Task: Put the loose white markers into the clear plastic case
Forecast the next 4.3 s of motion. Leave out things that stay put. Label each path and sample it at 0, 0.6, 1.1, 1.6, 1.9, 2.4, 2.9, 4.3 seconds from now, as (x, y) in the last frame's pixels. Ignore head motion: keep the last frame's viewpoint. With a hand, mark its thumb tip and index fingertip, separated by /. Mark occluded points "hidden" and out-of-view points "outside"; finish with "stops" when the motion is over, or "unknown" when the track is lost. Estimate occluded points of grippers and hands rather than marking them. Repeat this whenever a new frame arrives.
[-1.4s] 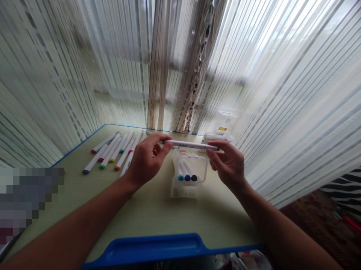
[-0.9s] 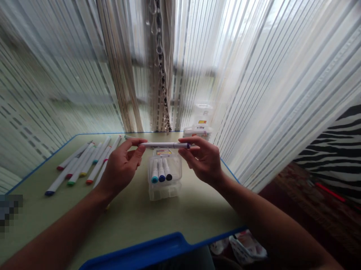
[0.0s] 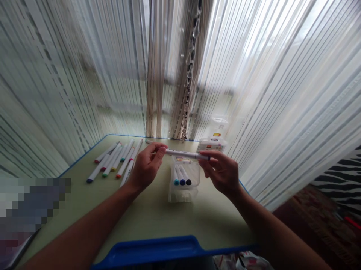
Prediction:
white marker with purple cap: (187, 154) (227, 162) (223, 190) (199, 186) (194, 182) (191, 178) stops
left hand: (167, 148)/(167, 150) (161, 148)/(166, 148) (168, 155)/(170, 153) (170, 157)/(171, 154) (170, 157)/(171, 154) (169, 158)/(171, 155) (169, 158)/(171, 155) (159, 152)/(161, 152)
right hand: (199, 164)/(199, 156) (246, 172)/(248, 162) (240, 204)/(238, 198) (204, 201)/(202, 193) (195, 194)/(196, 187) (193, 192)/(194, 179) (198, 184)/(197, 187) (191, 152)/(188, 152)

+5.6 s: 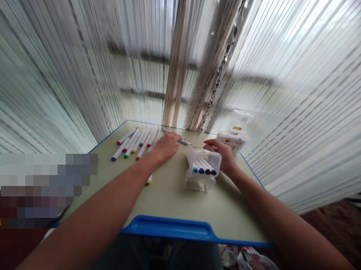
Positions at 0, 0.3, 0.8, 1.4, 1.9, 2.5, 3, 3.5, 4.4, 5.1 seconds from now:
white marker with grey-green cap: (183, 142) (183, 142) (181, 141) (181, 143) (187, 125) (184, 116) (195, 127) (201, 127) (205, 127) (233, 134)
left hand: (177, 144)/(182, 140) (175, 143)/(180, 137) (176, 144)/(178, 136) (176, 142)/(178, 142) (181, 131)/(182, 127) (192, 121)/(185, 119) (199, 130)/(194, 123) (196, 124)/(194, 123) (206, 128)/(205, 122) (209, 136)/(209, 131)
right hand: (206, 146)/(203, 145) (206, 146)/(204, 145) (205, 147)/(203, 146) (206, 146)/(205, 144) (207, 145)/(206, 143) (212, 140)/(208, 141) (221, 138)/(217, 134) (222, 136)/(222, 133) (215, 139)/(212, 134) (222, 135)/(222, 135)

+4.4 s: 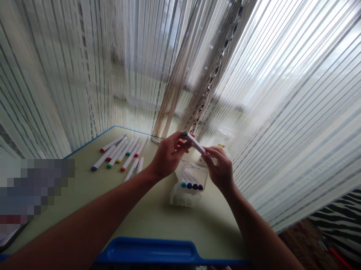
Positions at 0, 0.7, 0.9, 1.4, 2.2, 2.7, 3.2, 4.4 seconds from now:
white marker with grey-green cap: (195, 143) (219, 152) (214, 154) (196, 145) (195, 148) (194, 149) stops
left hand: (197, 145)/(196, 139) (199, 152)/(198, 147) (201, 157)/(201, 151) (182, 138)/(187, 140) (188, 145)/(188, 144) (184, 144)/(184, 146) (188, 148)/(187, 147) (190, 152)/(186, 147)
right hand: (203, 154)/(201, 149) (210, 152)/(209, 152) (205, 156)/(205, 153) (213, 149)/(209, 147) (209, 151)/(208, 150) (208, 153)/(204, 150) (206, 152)/(204, 151) (201, 155)/(201, 151)

